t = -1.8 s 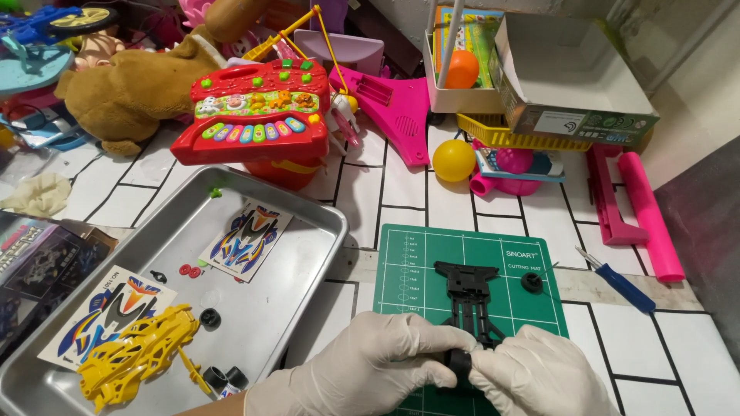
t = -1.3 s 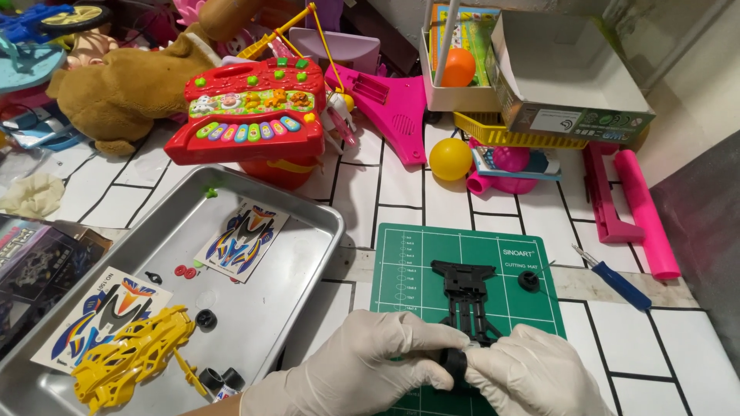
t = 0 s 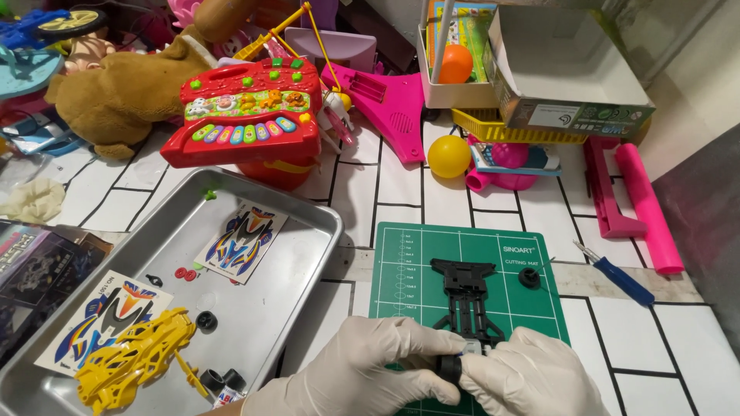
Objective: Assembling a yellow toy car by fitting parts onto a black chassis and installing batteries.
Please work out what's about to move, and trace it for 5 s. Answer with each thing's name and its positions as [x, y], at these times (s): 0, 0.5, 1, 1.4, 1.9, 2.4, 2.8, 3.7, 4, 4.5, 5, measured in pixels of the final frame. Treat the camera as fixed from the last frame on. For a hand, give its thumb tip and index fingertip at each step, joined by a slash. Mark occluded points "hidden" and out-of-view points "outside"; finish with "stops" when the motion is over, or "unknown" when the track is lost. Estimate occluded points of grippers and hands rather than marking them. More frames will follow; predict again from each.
black wheel with metal axle: [450, 369] [455, 362] [451, 368] [452, 374] [452, 366] [456, 363] [450, 362] [450, 367] [450, 367] [448, 359] [443, 355]
left hand: [453, 403]/[464, 349] [446, 395]/[459, 334] [443, 384]/[453, 344] [444, 385]/[467, 349] [447, 383]/[451, 346] [439, 366]/[445, 342] [439, 365]/[436, 351] [440, 370]/[436, 362] [439, 363]/[437, 362] [446, 379]/[457, 339] [444, 368]/[452, 337]
right hand: [472, 359]/[487, 387] [475, 359]/[482, 370] [466, 363]/[468, 364] [456, 378]/[472, 395] [469, 356]/[486, 383] [477, 351]/[484, 376] [467, 355]/[471, 371] [462, 367]/[457, 359] [462, 368]/[455, 356] [458, 356]/[465, 357] [468, 360]/[465, 342]

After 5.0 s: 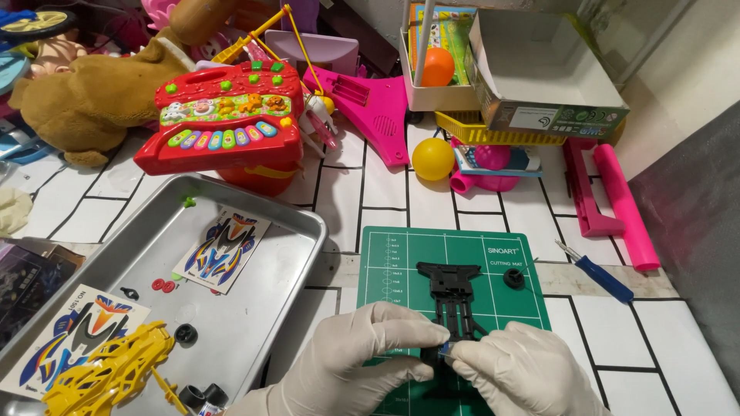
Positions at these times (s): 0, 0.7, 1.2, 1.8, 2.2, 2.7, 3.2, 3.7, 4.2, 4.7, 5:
black wheel with metal axle: [431, 356] [431, 356] [430, 355] [431, 337] [480, 340] [529, 293] [534, 295] [530, 294] stops
left hand: [432, 369]/[439, 338] [421, 401]/[450, 381] [423, 379]/[430, 332] [422, 342]/[428, 322] [425, 346]/[434, 322] [416, 343]/[429, 321] [418, 343]/[428, 324] [418, 340]/[430, 323] [418, 331]/[432, 326] [302, 270]/[307, 255] [174, 304]/[182, 251]
right hand: [456, 360]/[453, 342] [452, 367]/[453, 397] [454, 358]/[453, 362] [476, 348]/[476, 331] [499, 316]/[494, 304] [549, 280]/[557, 276] [562, 280]/[564, 290] [554, 280]/[554, 281] [545, 311]/[513, 270] [461, 359]/[450, 341] [459, 357]/[444, 346]

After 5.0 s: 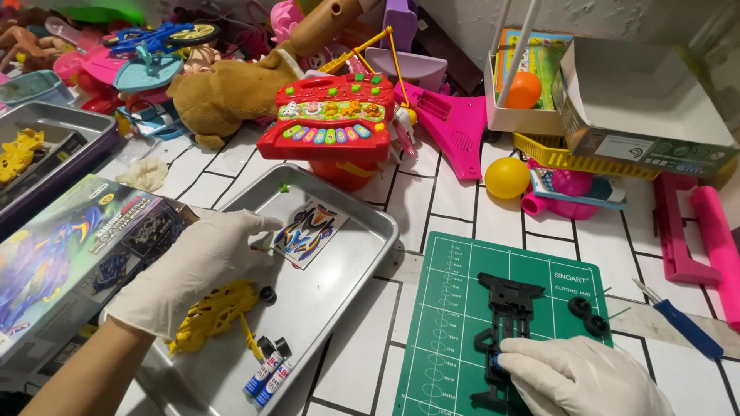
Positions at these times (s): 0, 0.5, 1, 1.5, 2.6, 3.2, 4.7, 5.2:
small sticker sheet: [305, 231] [314, 231] [300, 197] [326, 224] [330, 243] stops
large sticker sheet: [208, 270] [208, 270] [208, 270] [208, 270] [208, 270] [208, 270] [176, 283] [176, 298]
yellow toy car body shell: [214, 313] [214, 313] [214, 313] [214, 313] [214, 313] [244, 289] [211, 335] [211, 335]
yellow toy car spoiler: [251, 340] [251, 340] [251, 340] [251, 340] [251, 340] [258, 338] [255, 370] [255, 370]
left hand: [269, 268]/[280, 226] [287, 252]/[294, 249] [263, 194]/[261, 181] [290, 208]/[297, 211] [243, 336]/[262, 323] [229, 339]/[247, 346] [150, 266]/[183, 257] [163, 276]/[170, 271]
right hand: [513, 370]/[500, 355] [519, 377]/[504, 359] [520, 376]/[505, 358] [519, 374]/[505, 362] [517, 384]/[502, 358] [520, 382]/[501, 355] [534, 383]/[518, 349] [533, 385]/[514, 354]

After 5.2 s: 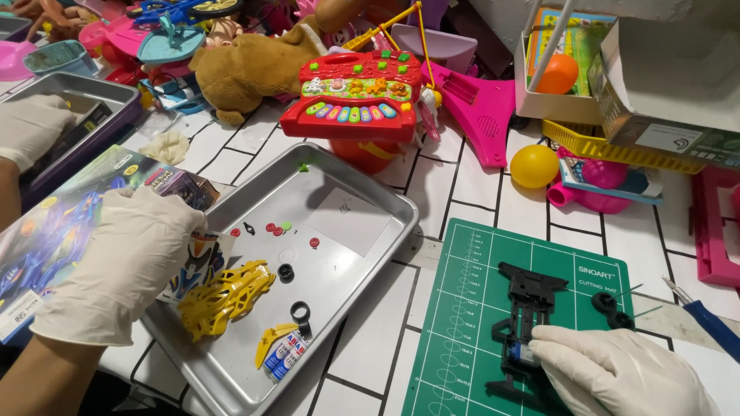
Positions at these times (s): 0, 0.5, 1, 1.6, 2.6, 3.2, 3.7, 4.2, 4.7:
large sticker sheet: [197, 263] [226, 255] [229, 263] [229, 264] hidden hidden [203, 292] stops
yellow toy car body shell: [227, 297] [227, 297] [227, 297] [227, 297] [227, 297] [227, 297] [241, 289] [227, 256] [228, 245]
left hand: [184, 242]/[190, 239] [220, 251]/[226, 246] [228, 231]/[231, 232] [245, 225]/[254, 230] [266, 277]/[290, 248] [283, 267]/[303, 251] [218, 341]/[237, 263] [213, 290]/[238, 230] [223, 283]/[227, 222]
right hand: [549, 370]/[531, 338] [548, 369]/[528, 338] [540, 362]/[537, 342] [603, 319]/[587, 304] [591, 353]/[569, 307] [587, 347]/[560, 302] [586, 347]/[565, 304] [587, 355]/[561, 305] [587, 363]/[562, 306]

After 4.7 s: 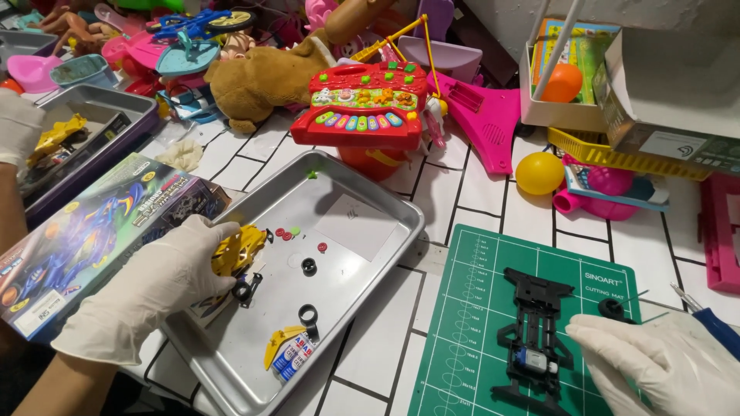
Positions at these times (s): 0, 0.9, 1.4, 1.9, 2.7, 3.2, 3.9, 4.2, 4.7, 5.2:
blue and white AA battery: [289, 354] [289, 354] [289, 354] [289, 354] [297, 340] [381, 327] [517, 305] [530, 308] [539, 311] [569, 311]
left hand: [233, 287]/[237, 227] [248, 310]/[269, 290] [295, 276]/[317, 269] [288, 356]/[290, 331] [300, 350]/[311, 336] [284, 356]/[300, 326] [506, 300]/[505, 288] [518, 313]/[517, 295] [526, 306]/[511, 297] [524, 373]/[543, 288]
right hand: [593, 370]/[567, 313] [586, 366]/[567, 311] [586, 363]/[572, 322] [586, 360]/[564, 310] [594, 360]/[577, 317] [578, 349]/[566, 322] [576, 337]/[579, 313] [545, 347]/[553, 311] [548, 338]/[556, 314] [578, 327]/[587, 306]

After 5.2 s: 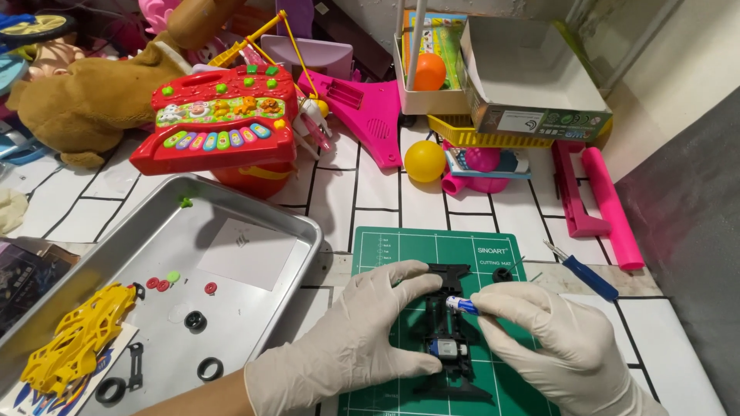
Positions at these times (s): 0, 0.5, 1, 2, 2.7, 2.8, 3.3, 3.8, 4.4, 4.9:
blue and white AA battery: [462, 305] [457, 303] [452, 303] [449, 306] [450, 306] [450, 307] [450, 307] [449, 311] [450, 311] [451, 319]
left hand: [438, 373]/[443, 281] [440, 382]/[449, 313] [435, 377]/[451, 329] [437, 381]/[457, 329] [438, 384]/[445, 326] [437, 385]/[444, 321] [439, 385]/[448, 312] [438, 384]/[444, 310] [439, 389]/[440, 306] [393, 290]/[392, 279]
right hand: [476, 315]/[478, 295] [473, 313]/[466, 297] [472, 323]/[458, 303] [472, 327]/[454, 316] [471, 328]/[452, 321] [469, 329]/[452, 319] [469, 328]/[450, 321] [468, 326]/[451, 313] [460, 327]/[452, 315] [476, 332]/[464, 308]

